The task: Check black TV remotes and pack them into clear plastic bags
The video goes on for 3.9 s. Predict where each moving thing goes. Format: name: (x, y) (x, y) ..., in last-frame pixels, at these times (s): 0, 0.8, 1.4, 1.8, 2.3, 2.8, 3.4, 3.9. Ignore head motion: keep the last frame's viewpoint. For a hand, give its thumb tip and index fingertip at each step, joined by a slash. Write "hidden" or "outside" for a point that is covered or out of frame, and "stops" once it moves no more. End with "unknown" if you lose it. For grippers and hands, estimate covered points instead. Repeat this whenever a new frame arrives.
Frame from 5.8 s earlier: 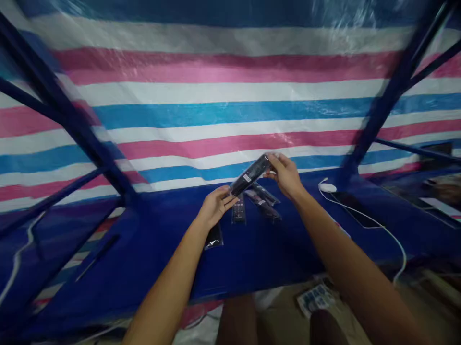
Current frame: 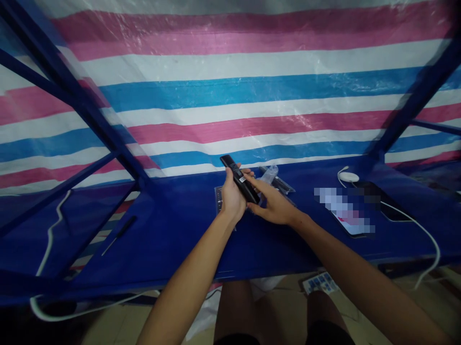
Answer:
black TV remote: (241, 179) (307, 211) (307, 219) (297, 215) (305, 220) (305, 223) (346, 252) (346, 246)
clear plastic bag: (267, 177) (264, 205) (248, 216) (251, 220) (254, 225) (249, 217) (243, 206) (211, 213)
left hand: (227, 168)/(240, 165) (257, 226)/(256, 210) (259, 249)/(282, 224) (254, 243)/(271, 238) (293, 262)/(283, 220) (264, 260)/(273, 227) (285, 231)/(286, 218) (288, 222)/(274, 189)
right hand: (248, 205)/(243, 176) (327, 230)/(321, 215) (326, 226)/(317, 217) (311, 222)/(307, 211) (322, 217)/(310, 207) (312, 231)/(306, 219) (361, 271)/(341, 242) (357, 260)/(343, 236)

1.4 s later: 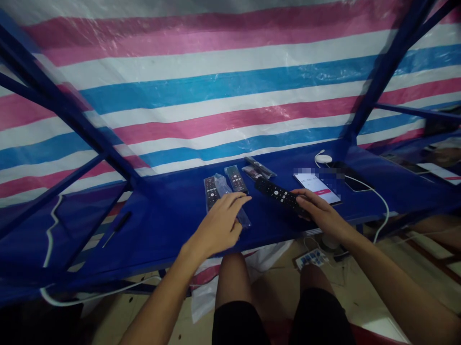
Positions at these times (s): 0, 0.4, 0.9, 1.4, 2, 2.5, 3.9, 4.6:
black TV remote: (282, 197) (276, 196) (282, 199) (283, 202) (310, 218) (312, 214) (285, 214) (281, 221)
clear plastic bag: (230, 198) (235, 203) (237, 206) (234, 201) (227, 191) (194, 195) (221, 215) (221, 223)
left hand: (240, 224)/(257, 201) (238, 221)/(251, 215) (269, 231)/(262, 199) (247, 234)/(254, 207) (262, 208)/(263, 197) (260, 198)/(250, 172) (255, 220)/(262, 202) (262, 235)/(259, 217)
right hand: (296, 200)/(291, 195) (286, 200)/(284, 192) (295, 194)/(287, 187) (288, 207)/(284, 198) (319, 230)/(307, 211) (319, 224)/(311, 207) (297, 219)/(288, 204) (290, 228)/(280, 213)

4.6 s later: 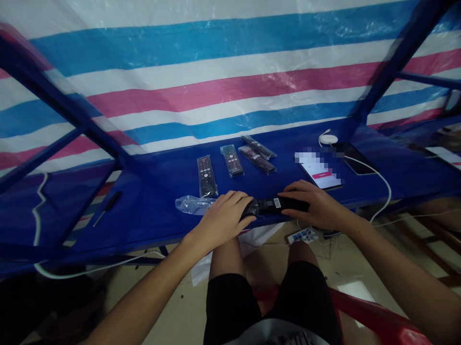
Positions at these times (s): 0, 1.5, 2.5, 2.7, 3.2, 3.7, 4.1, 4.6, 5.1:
black TV remote: (275, 204) (267, 202) (268, 202) (267, 201) (265, 201) (251, 203) (235, 205) (233, 205) (231, 203)
clear plastic bag: (212, 205) (218, 206) (224, 206) (223, 207) (213, 211) (219, 209) (230, 207) (234, 206) (240, 202)
left hand: (255, 218)/(253, 200) (254, 211)/(257, 195) (195, 200)/(197, 199) (193, 202)/(191, 198) (245, 214)/(245, 198) (252, 212)/(250, 197) (258, 209)/(256, 194) (260, 211)/(254, 189) (264, 205)/(258, 184)
right hand: (284, 211)/(275, 196) (278, 207)/(271, 194) (284, 207)/(276, 193) (284, 206)/(275, 192) (281, 205)/(274, 191) (268, 207)/(264, 193) (262, 210)/(257, 187) (266, 200)/(265, 186) (276, 189)/(275, 175)

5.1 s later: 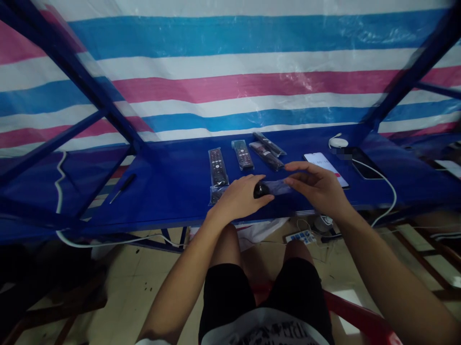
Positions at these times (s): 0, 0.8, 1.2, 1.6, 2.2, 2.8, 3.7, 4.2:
black TV remote: (241, 192) (269, 210) (260, 176) (253, 190) (251, 188) (248, 190) (245, 190) (244, 188)
clear plastic bag: (252, 190) (270, 195) (258, 159) (253, 193) (252, 192) (249, 193) (246, 192) (245, 190)
left hand: (273, 196)/(268, 177) (272, 169)/(269, 183) (252, 153)/(238, 140) (257, 212)/(259, 212) (254, 209)/(256, 209) (256, 205)/(258, 207) (252, 207)/(248, 201) (250, 206)/(248, 201)
right hand: (287, 181)/(287, 169) (288, 158)/(289, 148) (275, 198)/(275, 177) (268, 224)/(263, 210) (266, 212)/(262, 203) (264, 205)/(263, 198) (261, 207)/(261, 202) (263, 206)/(252, 197)

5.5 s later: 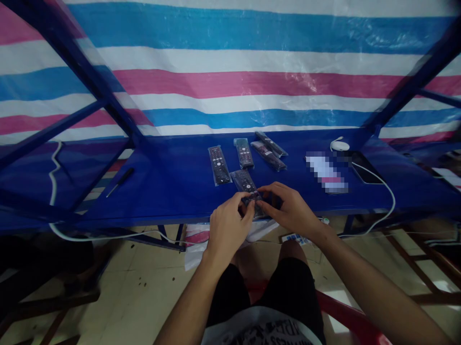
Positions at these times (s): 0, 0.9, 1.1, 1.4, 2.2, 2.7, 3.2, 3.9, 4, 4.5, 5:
black TV remote: (246, 186) (244, 184) (240, 176) (235, 159) hidden hidden hidden hidden hidden hidden hidden
clear plastic bag: (246, 189) (244, 186) (241, 178) (236, 160) hidden hidden hidden hidden hidden hidden hidden
black remote in clear bag: (268, 156) (263, 154) (264, 151) (261, 132) (249, 137) (240, 164) (236, 165) (233, 170) (232, 170) (240, 163) (245, 167)
left hand: (251, 203)/(250, 196) (250, 212)/(253, 194) (248, 202)/(250, 185) (244, 175)/(246, 164) (236, 130)/(241, 130) (247, 145)/(243, 154) (249, 146)/(248, 155) (250, 152)/(249, 163) (250, 153)/(249, 163) (241, 142)/(239, 148) (247, 143)/(241, 149)
right hand: (259, 203)/(256, 193) (236, 156)/(250, 147) (239, 151)/(251, 140) (269, 130)/(262, 138) (257, 143)/(251, 141) (255, 147)/(252, 141) (256, 153)/(250, 147) (251, 152)/(248, 154) (251, 152)/(248, 154) (250, 144)/(251, 147) (247, 145)/(249, 147)

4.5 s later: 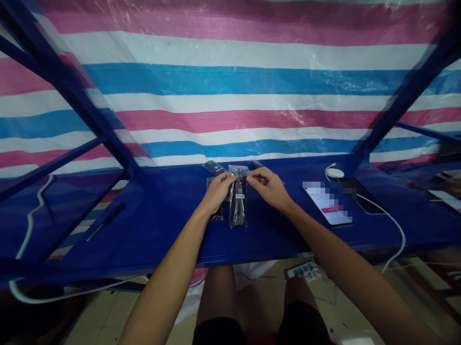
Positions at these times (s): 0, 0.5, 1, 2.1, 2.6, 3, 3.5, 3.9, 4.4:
black remote in clear bag: (238, 198) (244, 202) (243, 202) (242, 204) stops
left hand: (239, 176)/(236, 181) (244, 176)/(239, 182) (244, 177)/(239, 183) (241, 178)/(238, 184) (240, 177)/(241, 182) (244, 176)/(245, 182) (244, 179)/(246, 187) (244, 179)/(246, 188) unknown
right hand: (248, 178)/(249, 180) (245, 180)/(247, 181) (247, 179)/(248, 180) (248, 178)/(248, 184) (244, 184)/(248, 174) (245, 183)/(250, 167) (245, 184)/(254, 176) (245, 184)/(259, 180) (245, 184)/(264, 181)

